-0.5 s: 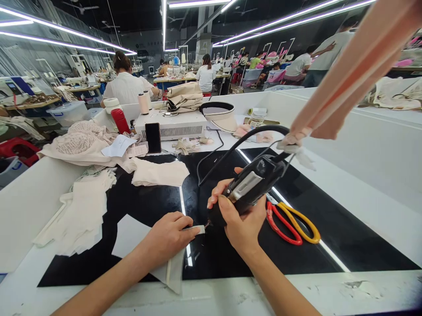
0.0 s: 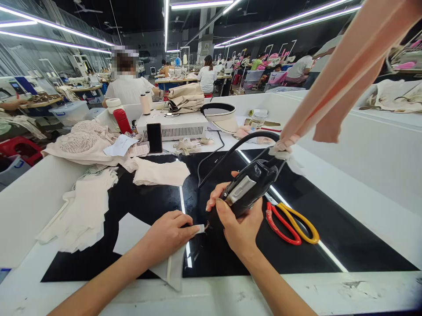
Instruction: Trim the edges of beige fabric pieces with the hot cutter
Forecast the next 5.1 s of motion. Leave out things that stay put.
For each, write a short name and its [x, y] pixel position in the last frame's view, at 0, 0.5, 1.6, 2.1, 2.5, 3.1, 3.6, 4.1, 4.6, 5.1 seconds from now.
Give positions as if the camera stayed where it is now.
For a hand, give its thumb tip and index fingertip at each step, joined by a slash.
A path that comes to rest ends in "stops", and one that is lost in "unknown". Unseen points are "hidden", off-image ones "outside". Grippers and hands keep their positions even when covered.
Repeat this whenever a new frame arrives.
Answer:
black hot cutter: [244, 190] [248, 190] [245, 188] [246, 189] [243, 185] [240, 185] [242, 187] [233, 193] [239, 193] [244, 196]
left hand: [193, 230]/[198, 229] [181, 235]/[185, 235] [197, 240]/[202, 241] [186, 237]/[190, 241] [187, 237]/[192, 239] [186, 237]/[193, 239] [186, 237]/[192, 240] [187, 237]/[192, 241] [187, 238]/[192, 241] [174, 237]/[185, 236]
right hand: [214, 195]/[230, 190] [215, 196]/[233, 180] [211, 195]/[230, 178] [211, 196]/[232, 177] [208, 192]/[228, 172] [206, 193]/[225, 173] [210, 193]/[228, 173] [204, 199]/[220, 181] [211, 198]/[228, 178] [210, 200]/[228, 180]

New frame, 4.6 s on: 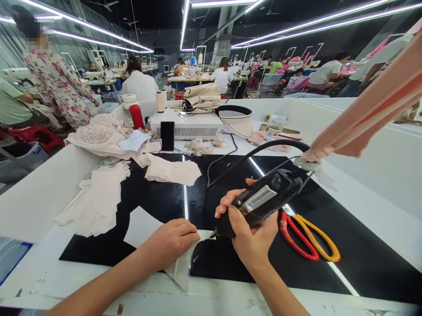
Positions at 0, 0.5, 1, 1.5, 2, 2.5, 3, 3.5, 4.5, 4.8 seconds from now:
black hot cutter: [261, 200] [267, 204] [273, 216] [275, 225] [276, 227] [257, 205] [247, 201] [237, 196] [233, 196] [239, 196]
beige fabric piece: [165, 245] [167, 244] [166, 241] [165, 239] [165, 238] [168, 236] [169, 236] [169, 235] [172, 236] [172, 236]
left hand: [196, 238]/[200, 242] [182, 236]/[193, 236] [178, 239]/[191, 240] [181, 242]/[187, 249] [205, 294]/[204, 246] [208, 301]/[204, 249] [207, 303]/[203, 252] [205, 303]/[203, 252] [196, 287]/[195, 250] [197, 287]/[196, 249]
right hand: [229, 201]/[249, 184] [229, 203]/[248, 185] [232, 214]/[254, 194] [232, 223]/[255, 202] [230, 224]/[254, 203] [221, 208]/[241, 188] [213, 204]/[234, 184] [206, 199]/[224, 181] [200, 199]/[220, 181] [204, 199]/[223, 181]

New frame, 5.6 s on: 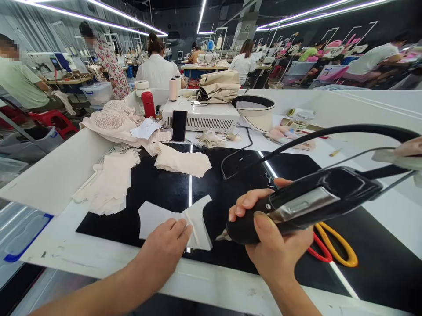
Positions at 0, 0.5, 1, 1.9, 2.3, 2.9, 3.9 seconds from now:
black hot cutter: [305, 206] [319, 226] [314, 227] [317, 231] [303, 213] [291, 205] [281, 201]
beige fabric piece: [177, 223] [181, 237] [179, 237] stops
left hand: [170, 237]/[188, 228] [181, 241]/[190, 238] [214, 257]/[217, 258] [206, 254]/[211, 249] [202, 252]/[210, 248] [200, 251]/[211, 246] [196, 251]/[203, 238]
right hand: [251, 205]/[275, 181] [262, 225]/[287, 197] [258, 223]/[283, 200] [257, 230]/[281, 202] [248, 213]/[272, 190] [240, 205]/[263, 184] [232, 204]/[255, 181]

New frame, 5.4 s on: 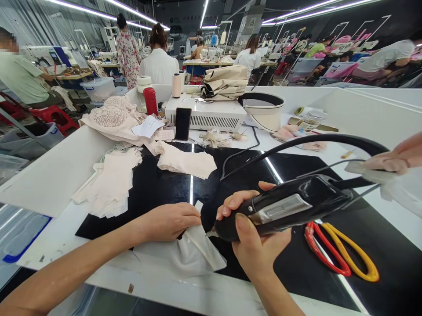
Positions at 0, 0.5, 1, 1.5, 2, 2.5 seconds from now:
black hot cutter: [285, 207] [284, 209] [282, 199] [271, 191] [259, 185] [290, 174]
beige fabric piece: [185, 253] [185, 254] [184, 255] [185, 254] [185, 254] [195, 242]
left hand: [188, 224]/[201, 227] [193, 239]/[199, 233] [193, 242]/[200, 235] [193, 242]/[200, 235] [194, 243]/[200, 234] [208, 232]/[207, 229]
right hand: [234, 207]/[260, 186] [233, 208]/[259, 187] [233, 200]/[259, 180] [227, 191]/[251, 175] [221, 184]/[244, 169] [254, 187]/[254, 172]

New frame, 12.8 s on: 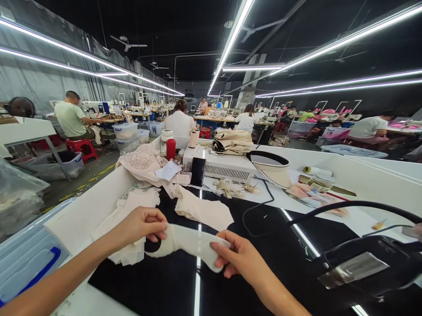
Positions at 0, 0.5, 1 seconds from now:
beige fabric piece: [190, 242] [201, 209] [199, 209]
left hand: [172, 224]/[165, 227] [182, 204]/[185, 207] [173, 206]/[180, 204]
right hand: [210, 237]/[213, 245] [221, 209]/[217, 209] [231, 229]/[213, 213]

